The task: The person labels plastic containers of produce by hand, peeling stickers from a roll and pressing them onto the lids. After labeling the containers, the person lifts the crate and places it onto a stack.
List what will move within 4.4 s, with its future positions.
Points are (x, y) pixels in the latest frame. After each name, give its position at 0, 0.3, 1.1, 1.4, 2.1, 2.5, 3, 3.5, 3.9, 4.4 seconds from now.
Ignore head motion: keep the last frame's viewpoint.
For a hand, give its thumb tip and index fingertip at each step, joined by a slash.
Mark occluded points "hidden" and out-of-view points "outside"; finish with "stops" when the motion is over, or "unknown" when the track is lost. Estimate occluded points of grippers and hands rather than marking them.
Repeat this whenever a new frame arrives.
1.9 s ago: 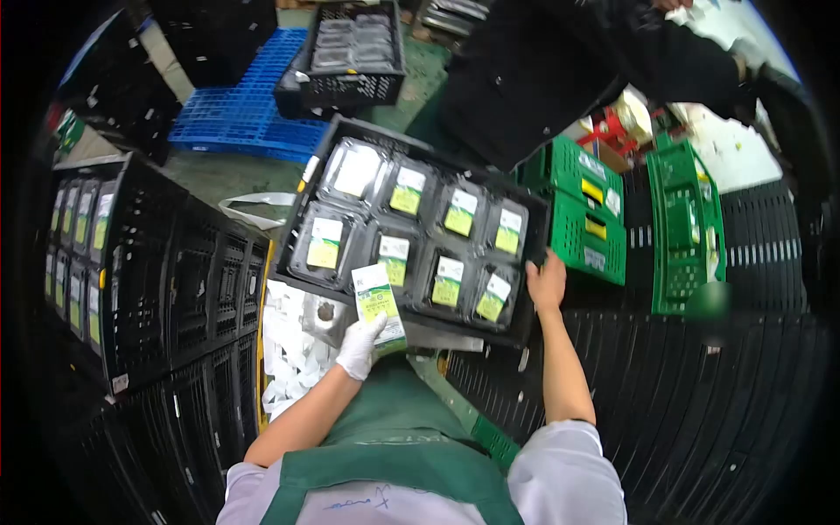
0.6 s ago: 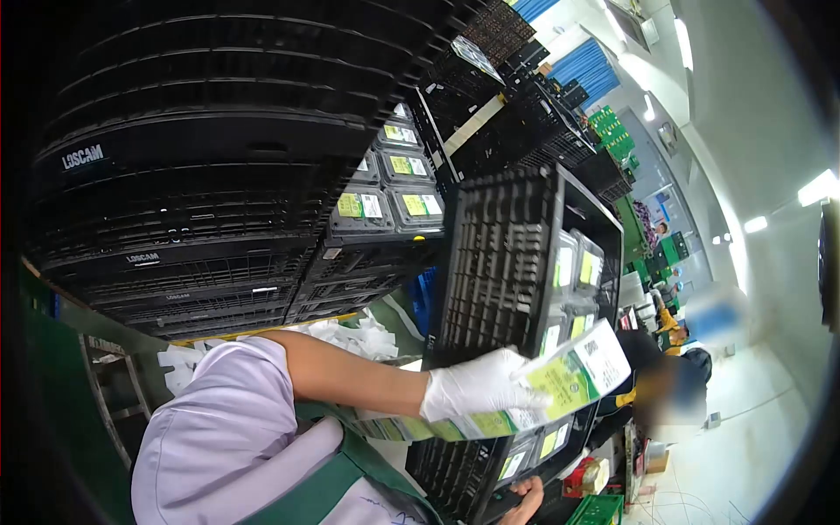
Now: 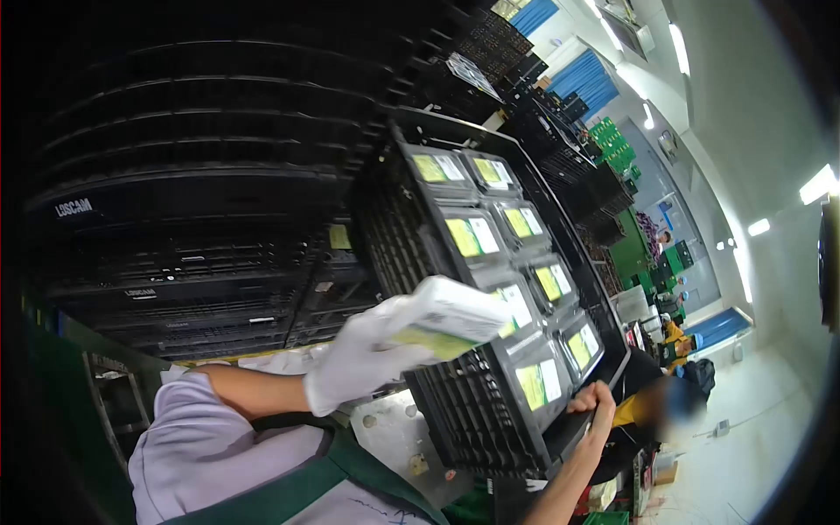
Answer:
black crate of labeled containers: (486, 289) (473, 261) (447, 187) (441, 182) (435, 162) (420, 153) (412, 149) (402, 163) (412, 169) (413, 180)
long strip of green and white labels: (446, 322) (421, 433) (468, 259) (487, 217) (446, 223) (463, 214) (473, 208) (507, 266) (347, 382) (377, 419)
left hand: (426, 350)/(427, 309) (421, 435)/(428, 417) (465, 268)/(470, 251) (485, 234)/(476, 227) (452, 224)/(476, 197) (449, 218)/(441, 215) (456, 213)/(457, 214) (473, 267)/(497, 248) (343, 386)/(339, 373) (361, 419)/(363, 406)
right hand: (592, 383)/(598, 399) (587, 305)/(588, 320) (539, 278)/(552, 264) (518, 272)/(538, 256) (483, 232)/(506, 222) (518, 193)/(526, 190) (511, 176)/(517, 174) (513, 167)/(518, 166) (457, 185)/(453, 183) (401, 415)/(401, 410)

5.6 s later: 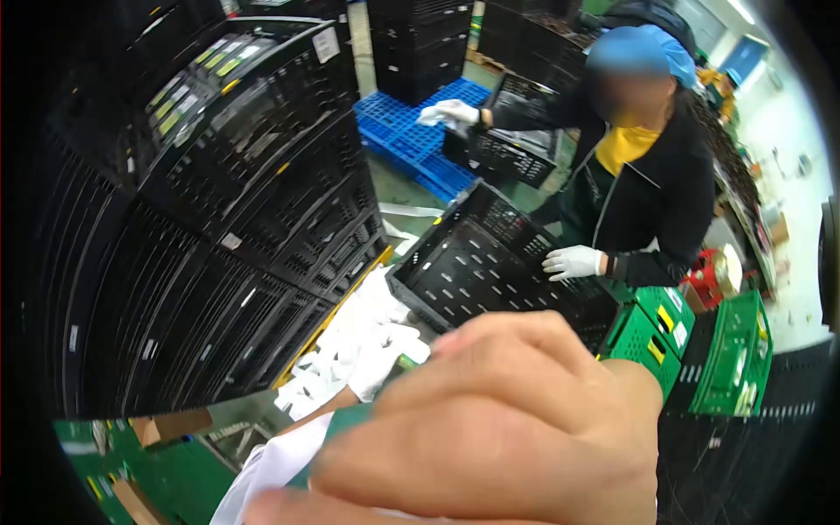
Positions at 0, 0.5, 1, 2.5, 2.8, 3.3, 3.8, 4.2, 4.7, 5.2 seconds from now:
long strip of green and white labels: (404, 365) (372, 347) (343, 330) (400, 315) (442, 341) (445, 323) (440, 296) (473, 308) (465, 307) (469, 325)
green and white sticker: hidden hidden hidden hidden hidden hidden hidden (488, 280) (510, 272) (510, 272)
left hand: (416, 350)/(419, 344) (376, 324)/(380, 321) (339, 315)/(342, 313) (395, 299)/(397, 303) (436, 330)/(433, 333) (442, 331)/(444, 331) (440, 307)/(441, 304) (471, 309)/(469, 309) (459, 321)/(459, 319) (469, 317)/(468, 318)
right hand: (336, 496)/(273, 483) (286, 320)/(276, 302) (352, 383)/(352, 381) (415, 317)/(421, 305) (458, 324)/(462, 312) (493, 238)/(497, 240) (464, 259)/(467, 256) (499, 269)/(502, 270) (488, 282)/(489, 280) (477, 319)/(480, 324)

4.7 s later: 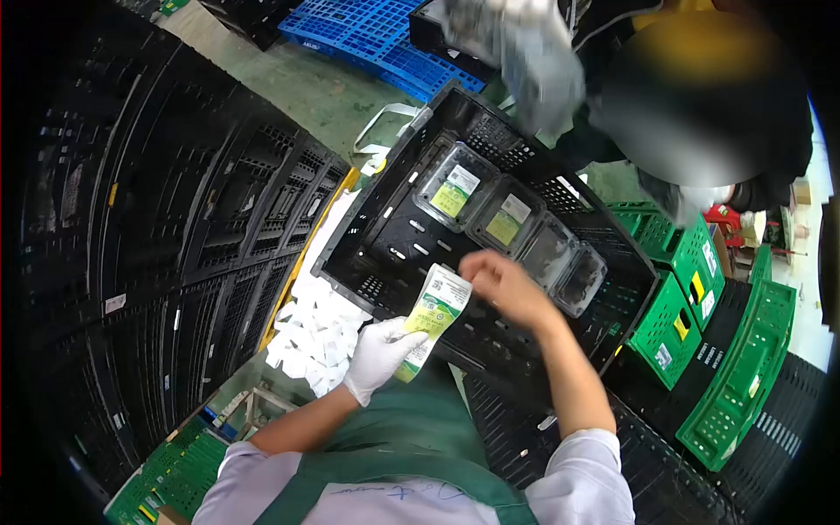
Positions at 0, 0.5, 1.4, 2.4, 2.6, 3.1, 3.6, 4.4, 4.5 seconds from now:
long strip of green and white labels: (433, 315) (433, 374) (448, 400) (487, 347) (487, 368) (453, 333) (409, 353) (331, 351) (324, 352)
green and white sticker: hidden hidden (524, 299) (545, 257) stops
green and white sticker: hidden hidden hidden hidden (596, 281) (575, 283) stops
green and white sticker: hidden hidden hidden hidden hidden hidden (417, 344) (408, 251) (408, 251)
left hand: (423, 343)/(425, 332) (431, 363)/(432, 359) (441, 395)/(449, 388) (485, 348)/(482, 342) (480, 386)/(482, 378) (448, 355)/(453, 344) (410, 345)/(411, 328) (329, 356)/(335, 347) (330, 358)/(336, 342)
right hand: (469, 273)/(471, 260) (445, 370)/(452, 368) (535, 293)/(544, 288) (524, 320)/(524, 319) (605, 278)/(614, 276) (568, 278)/(586, 259) (428, 344)/(436, 341) (348, 338)/(361, 337) (345, 356)/(356, 355)

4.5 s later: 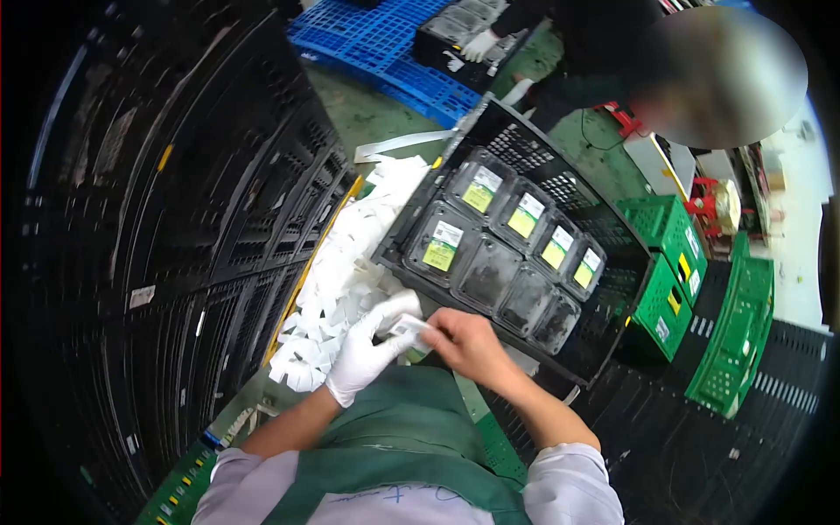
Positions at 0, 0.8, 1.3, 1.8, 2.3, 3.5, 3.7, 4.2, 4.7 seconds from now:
long strip of green and white labels: (404, 331) (460, 335) (487, 364) (497, 346) (506, 372) (402, 350) (436, 361) (456, 328) (433, 293)
green and white sticker: (409, 328) (490, 275) stops
green and white sticker: hidden (466, 324) (536, 310) (526, 303) stops
green and white sticker: hidden hidden hidden (502, 339) (564, 327) (555, 327) stops
green and white sticker: hidden hidden hidden hidden hidden (415, 340) (440, 352) (508, 219) (481, 169)
left hand: (413, 334)/(414, 320) (456, 350)/(458, 339) (482, 377)/(480, 370) (497, 348)/(495, 338) (488, 381)/(485, 375) (386, 355)/(387, 334) (440, 343)/(445, 327) (449, 358)/(451, 359) (428, 326)/(430, 320)
right hand: (429, 330)/(435, 330) (486, 307)/(488, 301) (539, 306)/(552, 294) (520, 335)/(522, 333) (564, 324)/(577, 310) (432, 349)/(441, 336) (453, 342)/(464, 349) (525, 207)/(537, 205) (490, 189)/(494, 184)

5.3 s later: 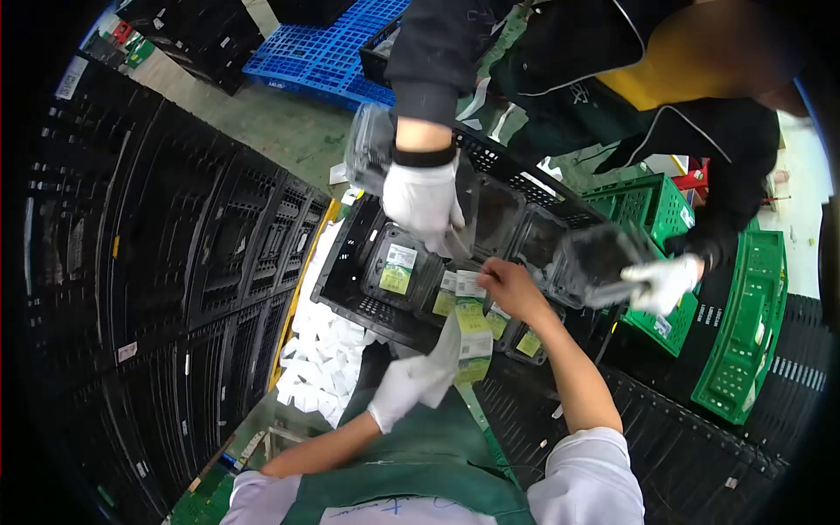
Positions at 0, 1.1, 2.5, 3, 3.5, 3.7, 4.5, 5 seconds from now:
long strip of green and white labels: (462, 344) (391, 362) (428, 379) (470, 354) (483, 337) (510, 365) (408, 379) (340, 386)
green and white sticker: (463, 249) (486, 218) (490, 217) (490, 217) (490, 217) (490, 217) hidden hidden
green and white sticker: hidden hidden (431, 373) (540, 246) (542, 246) (542, 246) (542, 246) hidden
green and white sticker: hidden hidden hidden hidden (509, 334) (578, 298) (575, 298) hidden
green and white sticker: hidden hidden hidden hidden hidden hidden (413, 376) (382, 270)
left hand: (440, 373)/(439, 369) (371, 412)/(369, 409) (430, 366)/(429, 361) (461, 374)/(465, 349) (473, 337)/(470, 305) (500, 372)/(500, 368) (406, 382)/(394, 337) (341, 397)/(345, 387)
right hand: (480, 282)/(485, 280) (487, 217)/(510, 184) (449, 362)/(457, 354) (536, 248)/(554, 223) (506, 321)/(510, 319) (570, 282)/(579, 277) (422, 375)/(432, 370) (384, 266)/(402, 247)

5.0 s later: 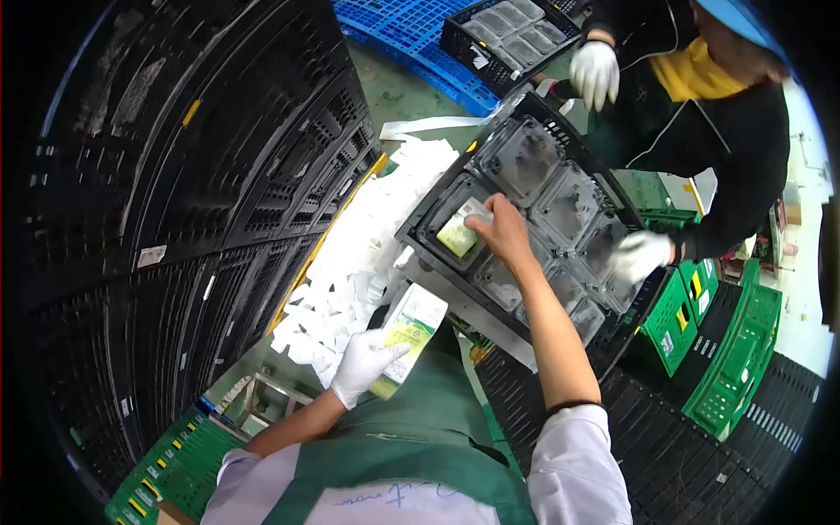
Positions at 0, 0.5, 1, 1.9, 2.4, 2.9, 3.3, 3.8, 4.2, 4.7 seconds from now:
long strip of green and white labels: (407, 335) (424, 324) (452, 352) (493, 366) (505, 352) (504, 385) (504, 358) (494, 366) (468, 338) (459, 282)
green and white sticker: hidden (428, 320) (518, 273) (531, 276) (531, 276) (531, 276) (531, 276) hidden hidden hidden
green and white sticker: hidden hidden hidden hidden (517, 342) (587, 333) (594, 326) hidden hidden hidden
green and white sticker: hidden hidden hidden hidden hidden hidden hidden (509, 369) (556, 196) (543, 156)
left hand: (408, 346)/(411, 337) (428, 314)/(427, 297) (452, 356)/(451, 349) (483, 378)/(481, 372) (490, 359)/(489, 353) (495, 391)/(495, 382) (489, 370)/(489, 367) (503, 355)/(496, 349) (466, 351)/(467, 341) (459, 298)/(462, 290)
right hand: (469, 224)/(488, 211) (452, 306)/(458, 308) (520, 267)/(538, 254) (573, 312)/(582, 307) (544, 336)/(543, 328) (592, 332)/(604, 325) (573, 334)/(586, 324) (514, 359)/(517, 358) (556, 193)/(579, 184) (503, 236)/(506, 222)

